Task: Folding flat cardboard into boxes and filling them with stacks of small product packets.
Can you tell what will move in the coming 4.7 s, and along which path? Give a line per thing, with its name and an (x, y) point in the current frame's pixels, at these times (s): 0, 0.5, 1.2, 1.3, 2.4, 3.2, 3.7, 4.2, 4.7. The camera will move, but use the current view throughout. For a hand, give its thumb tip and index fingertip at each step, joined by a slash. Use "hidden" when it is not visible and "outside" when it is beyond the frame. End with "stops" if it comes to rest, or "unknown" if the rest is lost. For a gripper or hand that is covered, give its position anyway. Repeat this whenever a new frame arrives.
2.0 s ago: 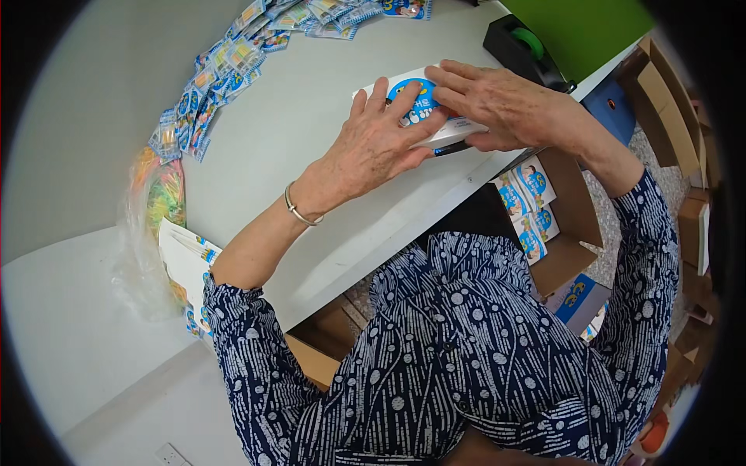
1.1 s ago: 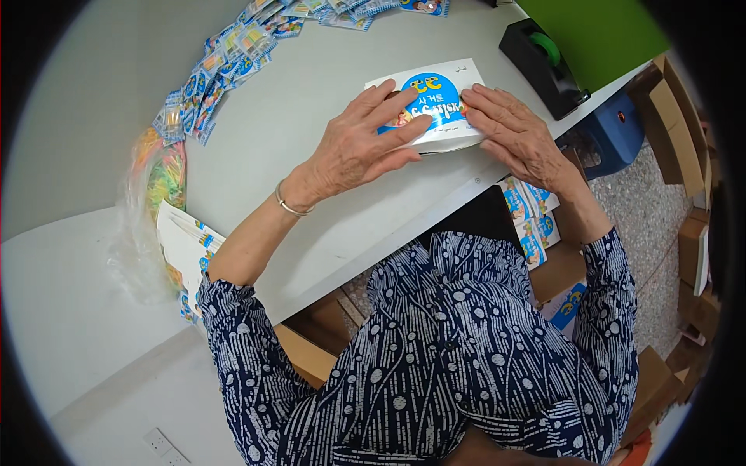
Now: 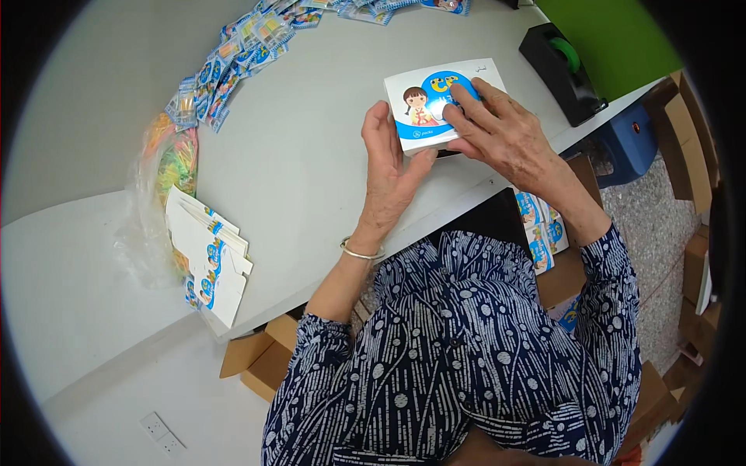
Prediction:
piece of clear tape: hidden hidden hidden hidden hidden (589, 90) (587, 110) (480, 151) (470, 148)
left hand: (437, 157)/(391, 100) (425, 157)/(396, 100) (424, 157)/(440, 135) (425, 158)/(439, 135) (457, 147)/(473, 129) (454, 148)/(469, 130) (454, 151)/(469, 132) (456, 148)/(459, 115) (455, 158)/(469, 134)
right hand: (459, 143)/(450, 110) (475, 152)/(464, 115) (472, 146)/(464, 121) (472, 146)/(465, 121) (595, 92)/(595, 88) (595, 94)/(594, 113) (590, 122)/(586, 133) (498, 164)/(472, 168) (470, 150)/(463, 170)

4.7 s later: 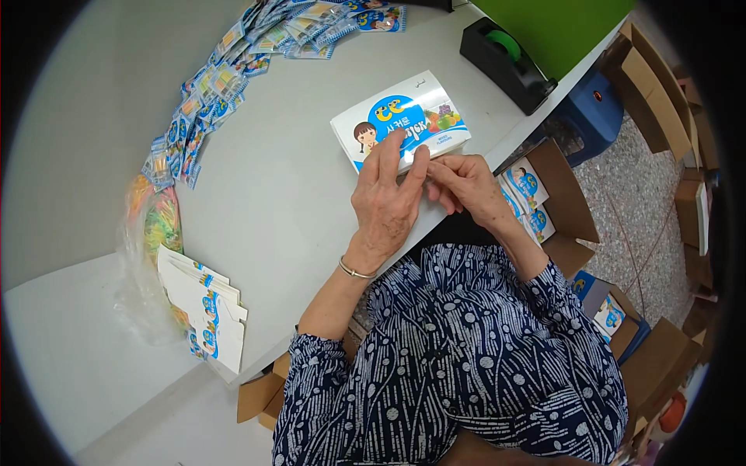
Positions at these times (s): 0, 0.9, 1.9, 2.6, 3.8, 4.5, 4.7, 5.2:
closed white and blue product box: (400, 123) (442, 159) (547, 228) (547, 230) (538, 224) hidden hidden hidden
left hand: (415, 176)/(423, 151) (406, 181)/(402, 120) (463, 266)/(482, 227) unknown
right hand: (428, 165)/(425, 186) (453, 207)/(450, 156) (550, 241)/(561, 224) (549, 242)/(558, 217) (534, 244)/(536, 232) (486, 237)/(473, 206) (431, 250)/(404, 221) (379, 245)/(362, 223)

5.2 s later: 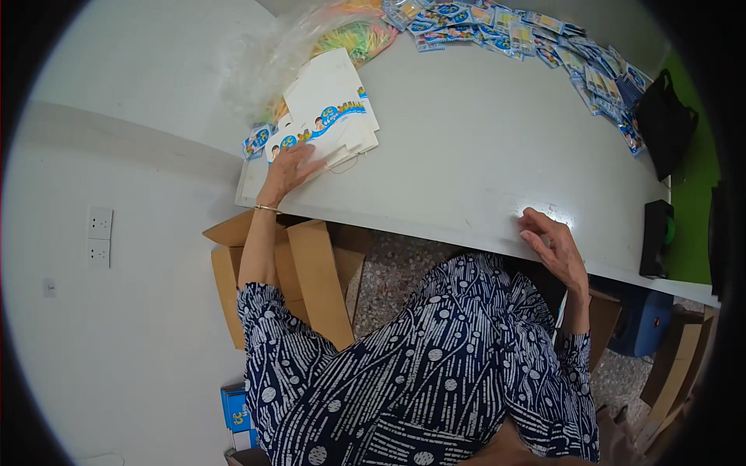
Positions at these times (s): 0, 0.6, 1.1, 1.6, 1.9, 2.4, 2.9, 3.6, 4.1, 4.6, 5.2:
white and blue folding carton: (319, 114) (459, 144) (518, 119) (502, 148) (527, 143) (516, 136) (507, 138) (500, 144) (506, 149) (501, 149) (606, 134)
left hand: (317, 167)/(308, 144) (435, 142)/(464, 124) (512, 170)/(539, 145) (477, 205)/(500, 191) (509, 164)/(502, 155) (523, 186)/(540, 153) (517, 188)/(531, 162) (480, 128)/(467, 100) (489, 123)/(498, 112) (496, 140)/(498, 109) (369, 129)/(348, 103)
right hand: (524, 236)/(525, 212) (504, 178)/(512, 112) (531, 155)/(526, 134) (566, 144)/(544, 173) (578, 150)/(553, 165) (558, 135)/(552, 149) (534, 128)/(541, 126) (522, 137)/(538, 120) (509, 198)/(539, 120) (507, 197)/(534, 114) (593, 166)/(630, 147)

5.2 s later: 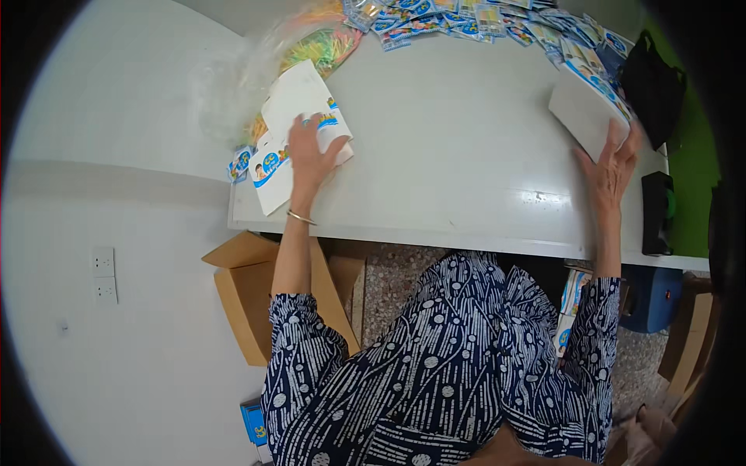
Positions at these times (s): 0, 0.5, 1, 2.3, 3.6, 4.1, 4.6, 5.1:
white and blue folding carton: (297, 134) (298, 130) (293, 133) (507, 131) (471, 133) (473, 138) (477, 140) (478, 150)
left hand: (341, 140)/(316, 118) (324, 184)/(301, 146) (274, 150)/(276, 139) (469, 187)/(464, 177) (497, 184)/(508, 159) (414, 112)/(404, 79) (451, 129)/(440, 94) (474, 145)/(476, 109)
right hand: (580, 144)/(617, 118) (540, 160)/(557, 129) (514, 169)/(530, 137) (531, 129)/(532, 169) (514, 115)/(513, 126) (510, 118)/(520, 128) (482, 181)/(520, 115) (485, 199)/(521, 110)

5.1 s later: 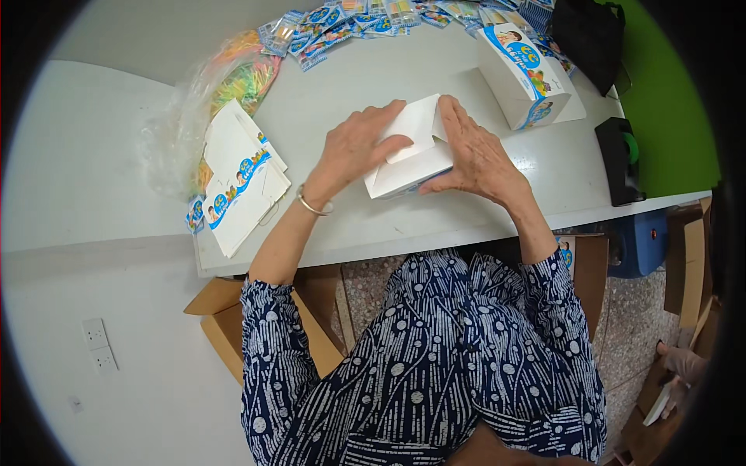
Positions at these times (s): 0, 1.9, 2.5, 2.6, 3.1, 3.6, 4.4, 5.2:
white and blue folding carton: (408, 148) (415, 30) stops
white and blue folding carton: (240, 175) (240, 160) (368, 145) (379, 122) (373, 124) (415, 112) (404, 120) (407, 131)
left hand: (405, 144)/(401, 107) (243, 182)/(243, 168) (407, 134)/(412, 117) (412, 131)/(412, 108) (385, 182)/(372, 173) (434, 155)/(440, 107) (431, 177)/(441, 143) (391, 128)/(366, 89)
right hand: (427, 195)/(447, 96) (438, 174)/(448, 133) (407, 150)/(409, 143) (412, 134)/(418, 134) (440, 108)/(437, 134) (465, 104)/(469, 114) (436, 96)/(446, 85) (425, 180)/(448, 91)

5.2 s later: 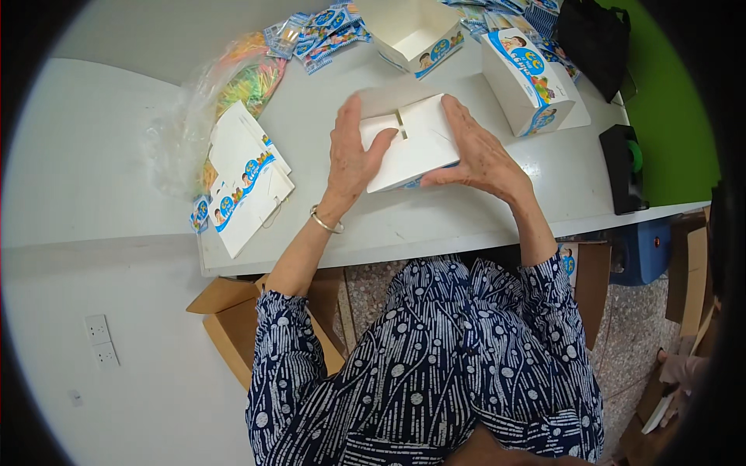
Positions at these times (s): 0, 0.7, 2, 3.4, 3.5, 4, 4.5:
white and blue folding carton: (407, 139) (414, 151) (296, 69) stops
white and blue folding carton: (246, 176) (246, 176) (235, 181) (378, 180) (383, 174) (381, 155) (382, 152)
left hand: (391, 137)/(366, 97) (404, 143)/(396, 107) (247, 211)/(241, 200) (387, 208)/(383, 191) (394, 193)/(396, 173) (404, 188)/(412, 144) (415, 203)/(417, 155)
right hand: (424, 188)/(448, 98) (432, 195)/(450, 105) (424, 198)/(419, 157) (420, 141)/(404, 136) (428, 131)/(411, 129) (433, 124)/(435, 117) (445, 105)/(428, 102)

